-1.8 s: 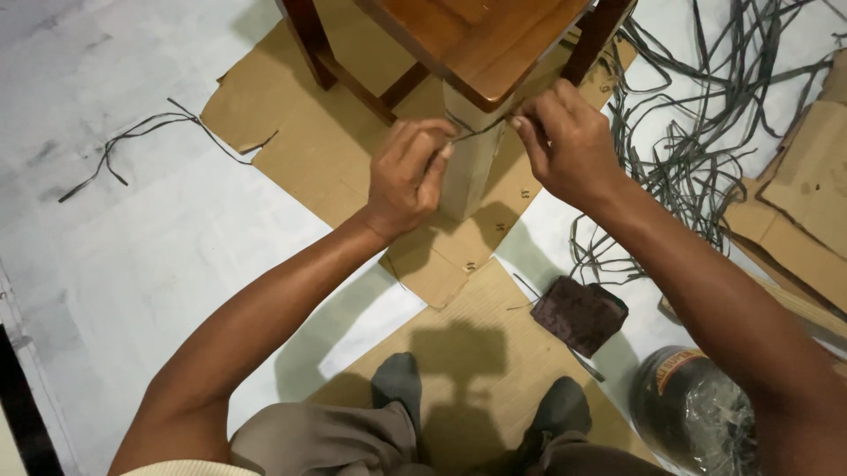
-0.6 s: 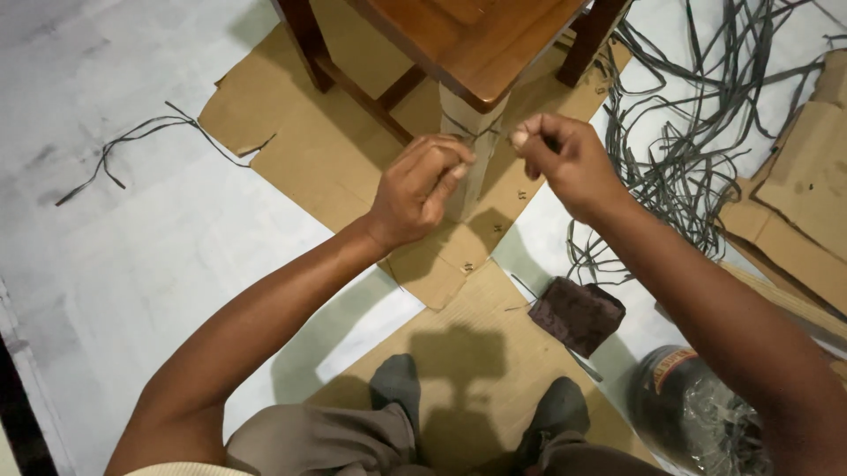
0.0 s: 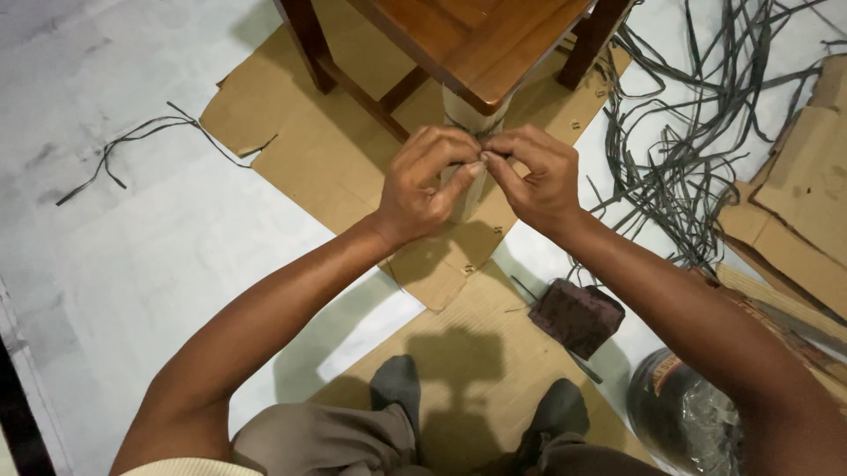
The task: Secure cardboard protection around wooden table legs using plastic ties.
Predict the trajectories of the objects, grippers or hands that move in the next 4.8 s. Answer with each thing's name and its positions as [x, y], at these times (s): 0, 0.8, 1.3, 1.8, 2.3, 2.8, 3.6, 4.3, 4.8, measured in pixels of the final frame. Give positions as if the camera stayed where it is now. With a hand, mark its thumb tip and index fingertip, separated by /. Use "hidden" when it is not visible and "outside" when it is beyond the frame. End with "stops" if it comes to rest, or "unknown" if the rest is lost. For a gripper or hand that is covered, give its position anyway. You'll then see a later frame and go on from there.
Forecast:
left hand: [478, 162]/[477, 158] [480, 140]/[463, 149] [477, 141]/[465, 144] [471, 136]/[468, 141] [475, 144]/[466, 139] [474, 144]/[472, 143] [465, 128]/[463, 134] [527, 231]/[519, 227] [506, 270]/[509, 261]
right hand: [484, 153]/[483, 149] [492, 155]/[490, 152] [490, 152]/[494, 142] [485, 155]/[486, 145] [486, 157]/[486, 149] [485, 158]/[483, 151] [492, 174]/[495, 171] [517, 231]/[518, 230] [618, 263]/[614, 257]

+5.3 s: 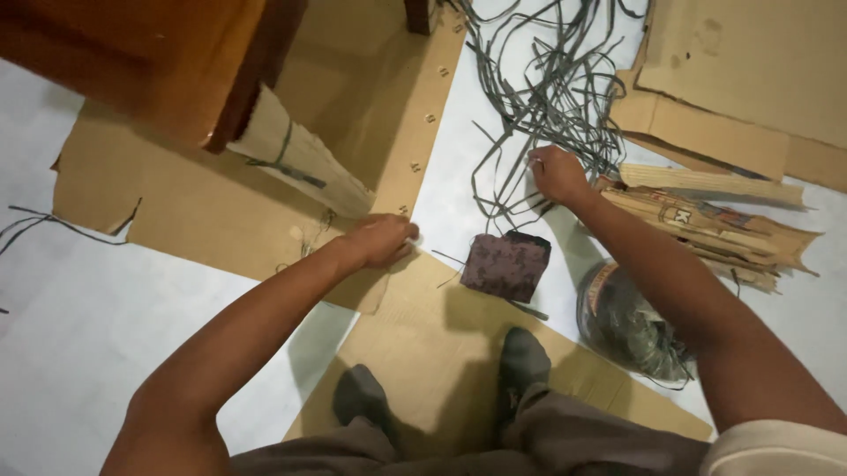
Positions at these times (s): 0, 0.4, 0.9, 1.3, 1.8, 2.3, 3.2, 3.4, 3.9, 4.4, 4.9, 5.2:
dark green plastic tie: [532, 159] [441, 169] [395, 198] [388, 174] [350, 98] [278, 127] [323, 168] [321, 171] [320, 173] stops
left hand: [409, 249]/[412, 239] [421, 200]/[430, 161] [365, 213]/[371, 221] [332, 205]/[333, 207] [296, 126]/[278, 87] [259, 153]/[262, 150] [318, 171]/[317, 171] [321, 173]/[322, 174] [330, 182]/[330, 181] [337, 195]/[335, 191] [328, 195]/[330, 186] [310, 184]/[312, 184]
right hand: [535, 166]/[528, 158] [454, 177]/[440, 165] [426, 188]/[431, 192] [430, 156]/[432, 164] [355, 96]/[341, 91] [360, 109]/[369, 119] [334, 180]/[334, 178] [336, 191]/[333, 194] [340, 187]/[340, 192] [320, 175]/[330, 173] [328, 175]/[326, 170] [333, 178]/[323, 174]

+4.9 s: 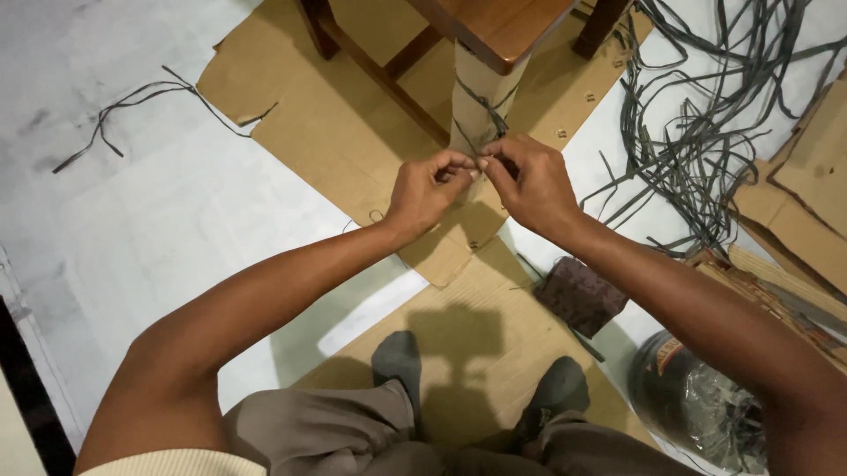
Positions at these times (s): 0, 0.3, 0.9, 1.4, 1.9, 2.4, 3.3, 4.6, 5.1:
dark green plastic tie: [476, 157] [476, 156] [477, 150] [475, 152] [477, 156] [482, 138] [484, 142] [478, 157] [475, 154]
left hand: [473, 177]/[476, 170] [469, 161]/[469, 162] [465, 158]/[469, 154] [462, 160]/[467, 159] [469, 167]/[467, 156] [451, 143]/[448, 140] [447, 157]/[452, 151] [462, 155]/[469, 150] [466, 157]/[459, 155]
right hand: [485, 160]/[484, 155] [489, 164]/[481, 157] [490, 158]/[489, 154] [490, 162]/[487, 158] [493, 168]/[488, 162] [525, 139]/[525, 136] [514, 168]/[509, 155] [485, 165]/[484, 167] [487, 159]/[495, 155]

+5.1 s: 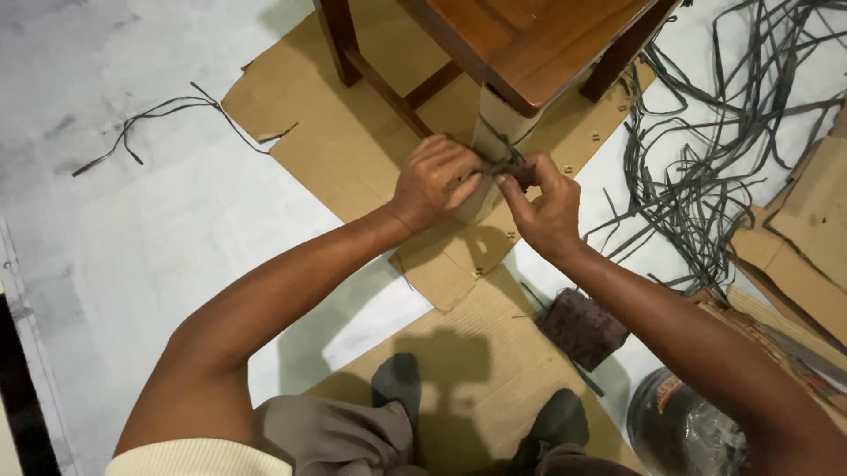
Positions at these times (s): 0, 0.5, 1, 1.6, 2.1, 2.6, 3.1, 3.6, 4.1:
right hand: [504, 175]/[511, 172] [507, 171]/[512, 170] [503, 173]/[506, 175] [496, 180]/[497, 179] [499, 181]/[500, 181] [496, 187]/[496, 187] [495, 185]/[498, 184] [504, 191]/[512, 186] [504, 208]/[508, 207]

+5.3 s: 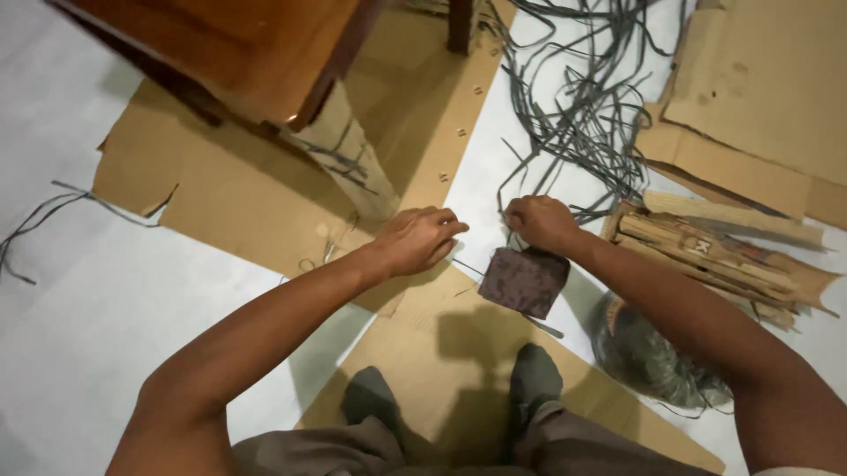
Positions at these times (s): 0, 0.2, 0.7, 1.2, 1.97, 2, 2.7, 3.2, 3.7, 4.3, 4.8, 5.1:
dark green plastic tie: hidden hidden hidden [586, 151] [451, 201] [452, 199] [410, 188] [409, 122] [410, 121] [398, 170] [380, 186] [377, 198]
left hand: [450, 242]/[459, 231] [451, 263]/[462, 252] [467, 268]/[473, 264] [461, 250]/[471, 243] [409, 228]/[411, 231] [406, 228]/[408, 231] [368, 206]/[367, 213] [331, 137]/[326, 91] [337, 155]/[340, 156] [360, 184]/[361, 183] [375, 184]/[369, 189] [377, 181]/[375, 186]
right hand: [511, 218]/[510, 213] [556, 215]/[553, 205] [595, 176]/[601, 159] [583, 163]/[581, 159] [484, 187]/[485, 184] [484, 188]/[485, 185] [435, 181]/[432, 185] [415, 112]/[411, 112] [408, 124]/[407, 128] [404, 178]/[397, 175] [388, 199]/[386, 203] [377, 219]/[373, 216]

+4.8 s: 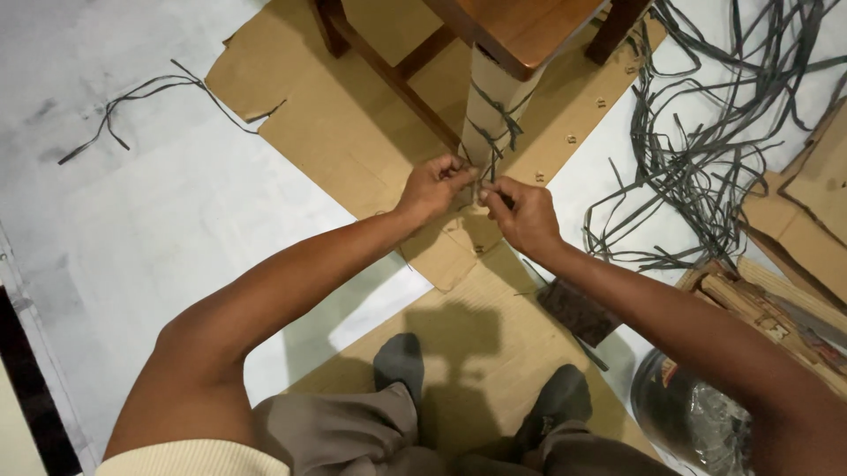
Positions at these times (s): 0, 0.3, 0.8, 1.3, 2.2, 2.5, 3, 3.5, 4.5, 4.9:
dark green plastic tie: [480, 181] [477, 192] [483, 186] [482, 186] [478, 179] [480, 174] [480, 170] [478, 178] [489, 161] [484, 162]
left hand: [475, 177]/[466, 180] [481, 175]/[476, 180] [482, 187]/[478, 189] [479, 190]/[477, 188] [465, 161]/[473, 170] [475, 173]/[473, 179] [477, 180]/[477, 175] [466, 183]/[459, 178] [452, 168]/[454, 166] [450, 172]/[453, 167]
right hand: [487, 196]/[483, 199] [472, 213]/[467, 208] [494, 188]/[494, 184] [491, 197]/[488, 180] [488, 182]/[486, 180] [492, 178]/[489, 179] [491, 181]/[487, 182] [500, 184]/[501, 175] [525, 175]/[519, 168] [523, 183]/[509, 175]

